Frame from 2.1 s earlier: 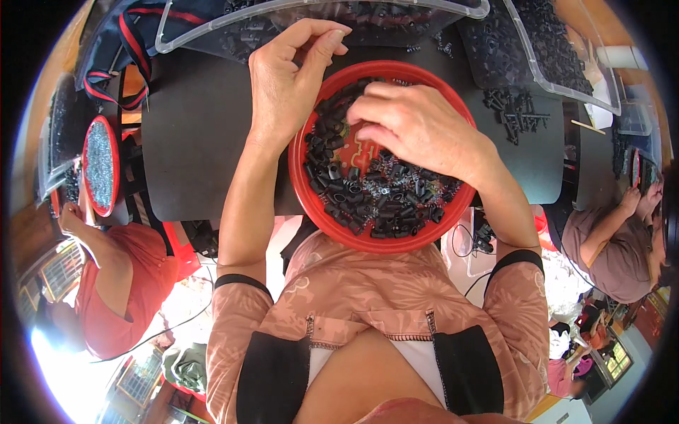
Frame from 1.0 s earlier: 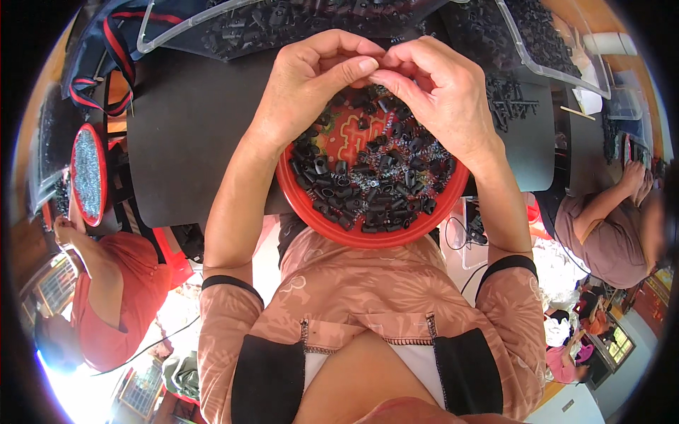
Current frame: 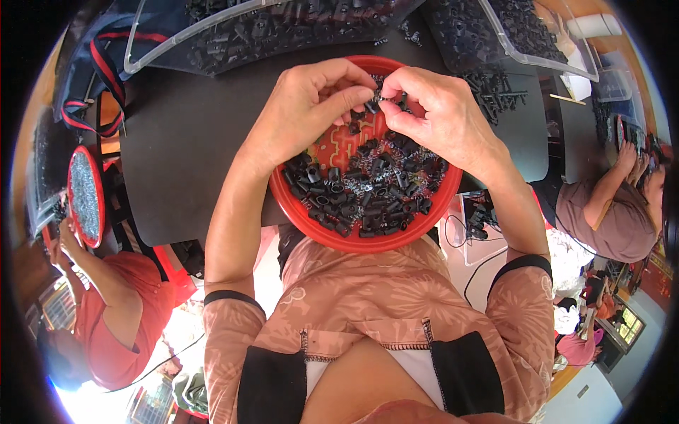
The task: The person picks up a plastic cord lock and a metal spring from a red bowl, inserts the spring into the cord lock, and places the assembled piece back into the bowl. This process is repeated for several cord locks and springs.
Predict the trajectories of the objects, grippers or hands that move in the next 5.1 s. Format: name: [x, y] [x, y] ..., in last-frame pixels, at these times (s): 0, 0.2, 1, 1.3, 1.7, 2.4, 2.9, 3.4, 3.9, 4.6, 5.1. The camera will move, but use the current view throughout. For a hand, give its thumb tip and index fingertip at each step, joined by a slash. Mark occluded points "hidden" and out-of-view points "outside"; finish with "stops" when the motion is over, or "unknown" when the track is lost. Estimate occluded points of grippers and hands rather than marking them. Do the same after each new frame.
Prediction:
black plastic cord lock body: [371, 102] [372, 100] [356, 74] [344, 65] [354, 77] [357, 83] [342, 50] [355, 66] [356, 66] [360, 74] [361, 83]
small metal spring: [380, 99] [379, 93] [369, 83] [373, 78] [365, 79] hidden hidden hidden hidden hidden hidden
black plastic cord lock plunger: hidden hidden hidden hidden hidden hidden hidden [376, 57] [369, 62] [370, 72] [369, 82]
left hand: [366, 93]/[367, 91] [366, 95]/[368, 86] [352, 71]/[368, 60] [346, 67]/[358, 48] [354, 83]/[359, 61] [358, 89]/[368, 67] [336, 54]/[350, 41] [352, 67]/[354, 64] [352, 68]/[351, 65] [353, 75]/[352, 71] [356, 85]/[352, 82]
right hand: [392, 110]/[401, 96] [388, 100]/[395, 89] [381, 90]/[376, 46] [384, 84]/[388, 33] [375, 79]/[371, 28] [368, 81]/[357, 86] [362, 136]/[367, 130] [389, 68]/[378, 62] [380, 67]/[368, 66] [380, 79]/[374, 69] [379, 87]/[374, 94]

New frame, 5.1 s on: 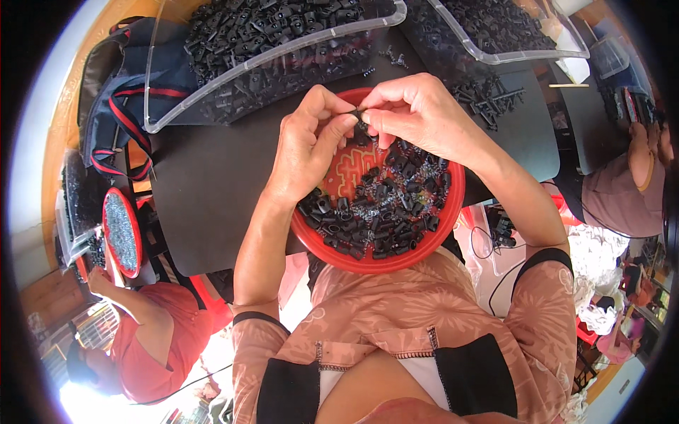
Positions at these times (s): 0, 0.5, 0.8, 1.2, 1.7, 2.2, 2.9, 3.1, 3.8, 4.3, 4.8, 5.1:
black plastic cord lock body: [353, 116] [355, 113] [356, 116] [338, 86] hidden hidden hidden hidden hidden hidden hidden hidden
black plastic cord lock plunger: [360, 113] [359, 111] [360, 115] [345, 85] hidden hidden hidden hidden hidden hidden hidden hidden
black plastic cord lock body: hidden hidden hidden hidden hidden [369, 133] [363, 119] [360, 119] [342, 96] [345, 98] [347, 103] [352, 106]
black plastic cord lock plunger: hidden hidden hidden hidden hidden hidden hidden hidden hidden [361, 124] [354, 96] [359, 102]
left hand: [349, 118]/[345, 116] [349, 116]/[343, 114] [353, 119]/[350, 114] [321, 92]/[331, 87] [358, 119]/[365, 112] [365, 139]/[368, 124] [363, 124]/[361, 114] [365, 124]/[362, 116] [342, 102]/[342, 92] [343, 103]/[345, 93] [349, 108]/[346, 100] [351, 112]/[348, 103]
right hand: [368, 118]/[368, 124] [361, 115]/[363, 120] [364, 117]/[370, 121] [361, 82]/[361, 90] [365, 59]/[369, 53] [383, 147]/[395, 136] [383, 115]/[377, 102] [379, 116]/[375, 97] [374, 165]/[367, 153] [372, 131]/[368, 120] [363, 98]/[355, 94] [369, 104]/[362, 100]

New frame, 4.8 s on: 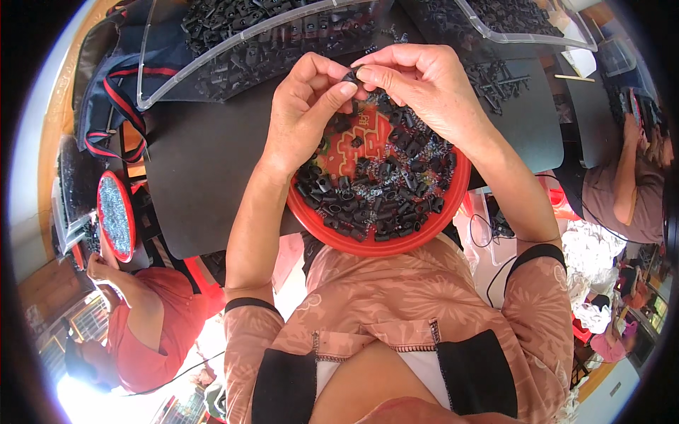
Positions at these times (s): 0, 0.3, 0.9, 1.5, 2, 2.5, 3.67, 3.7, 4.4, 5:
black plastic cord lock body: [349, 79] [354, 83] [361, 90] [363, 95] [359, 92] [361, 95] [354, 80] [354, 80] [356, 80] [357, 70]
black plastic cord lock plunger: [356, 72] [361, 78] [367, 86] [370, 92] [365, 89] [366, 93] [357, 77] [357, 77] [361, 74] [360, 65]
left hand: [351, 85]/[348, 77] [353, 89]/[350, 80] [357, 93]/[353, 89] [357, 97]/[354, 93] [353, 96]/[352, 90] [355, 99]/[355, 89] [351, 87]/[352, 78] [351, 87]/[353, 78] [354, 83]/[354, 76] [356, 77]/[358, 69]
right hand: [366, 74]/[358, 70] [372, 80]/[364, 77] [378, 85]/[373, 85] [378, 89]/[375, 100] [367, 91]/[372, 97] [369, 93]/[377, 106] [372, 84]/[370, 76] [372, 84]/[371, 77] [375, 76]/[370, 70] [370, 71]/[366, 64]

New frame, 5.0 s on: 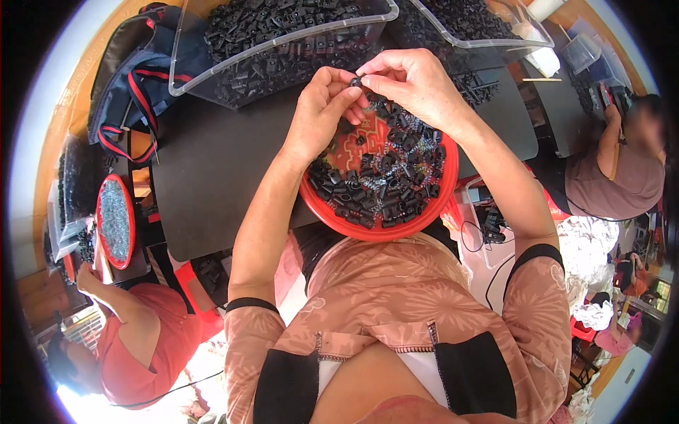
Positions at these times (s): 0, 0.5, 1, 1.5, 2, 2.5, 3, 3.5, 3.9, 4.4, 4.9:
black plastic cord lock body: [355, 83] [352, 84] [353, 91] [356, 97] [340, 84] [334, 78] [338, 75] hidden hidden hidden hidden
black plastic cord lock plunger: [359, 78] [356, 80] [358, 89] [361, 96] [342, 83] hidden hidden hidden hidden hidden hidden
black plastic cord lock body: hidden hidden hidden hidden hidden hidden hidden [348, 130] [352, 120] [326, 94] [326, 106]
left hand: [355, 89]/[356, 83] [351, 86]/[352, 85] [353, 96]/[352, 94] [357, 99]/[356, 93] [337, 83]/[341, 76] [335, 80]/[334, 70] [312, 72]/[311, 70] [348, 137]/[348, 122] [347, 128]/[351, 113] [329, 98]/[330, 88] [330, 108]/[327, 99]
right hand: [367, 82]/[363, 78] [365, 82]/[359, 78] [364, 95]/[367, 98] [360, 94]/[365, 105] [338, 63]/[372, 96] [337, 59]/[348, 83] [342, 76]/[360, 87] [375, 139]/[380, 134] [370, 122]/[377, 117] [366, 123]/[361, 117] [363, 137]/[359, 127]

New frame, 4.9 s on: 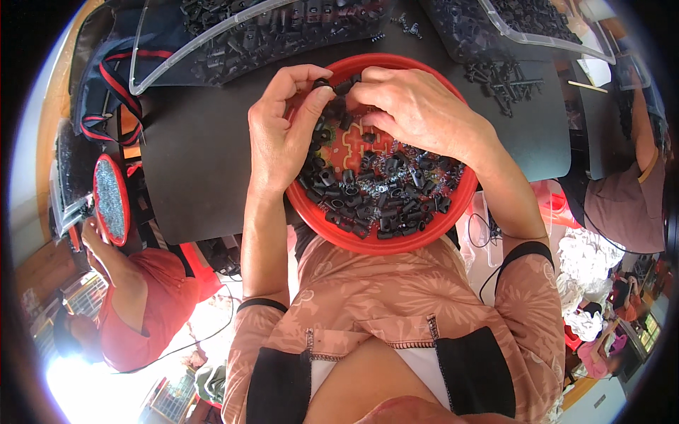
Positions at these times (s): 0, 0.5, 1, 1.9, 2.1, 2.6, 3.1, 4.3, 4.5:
black plastic cord lock body: [321, 85] [337, 98] [339, 97] [343, 95] [345, 95] [344, 99] [350, 106] [341, 105] [316, 85]
left hand: [326, 89]/[324, 76] [336, 103]/[331, 91] [356, 109]/[344, 95] [343, 105]/[342, 88] [336, 100]/[335, 81] [341, 107]/[339, 91] [352, 121]/[349, 90] [342, 111]/[338, 97] [313, 89]/[313, 80]
right hand: [367, 122]/[363, 109] [376, 100]/[373, 86] [362, 108]/[350, 95] [362, 101]/[360, 104] [361, 102]/[360, 110] [358, 106]/[367, 115] [364, 101]/[366, 127] [355, 108]/[375, 116] [379, 134]/[377, 121]

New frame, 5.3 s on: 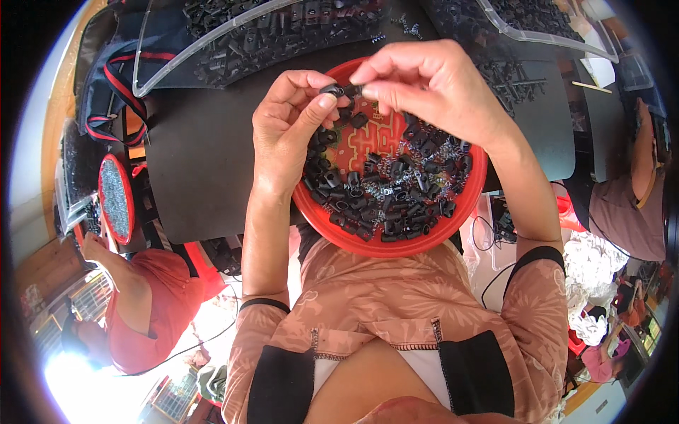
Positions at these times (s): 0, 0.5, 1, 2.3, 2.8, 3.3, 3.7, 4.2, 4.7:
left hand: [333, 95]/[330, 83] [338, 102]/[334, 94] [337, 108]/[334, 101] [364, 123]/[358, 108] [359, 126]/[356, 111] [353, 108]/[351, 93] [353, 108]/[349, 95] [349, 112]/[352, 102] [343, 108]/[346, 101]
right hand: [372, 94]/[363, 88] [356, 88]/[341, 80] [356, 109]/[358, 107] outside [389, 93]/[399, 91] [387, 105]/[390, 97] [372, 102]/[371, 95] [358, 106]/[347, 102] [356, 95]/[353, 108]

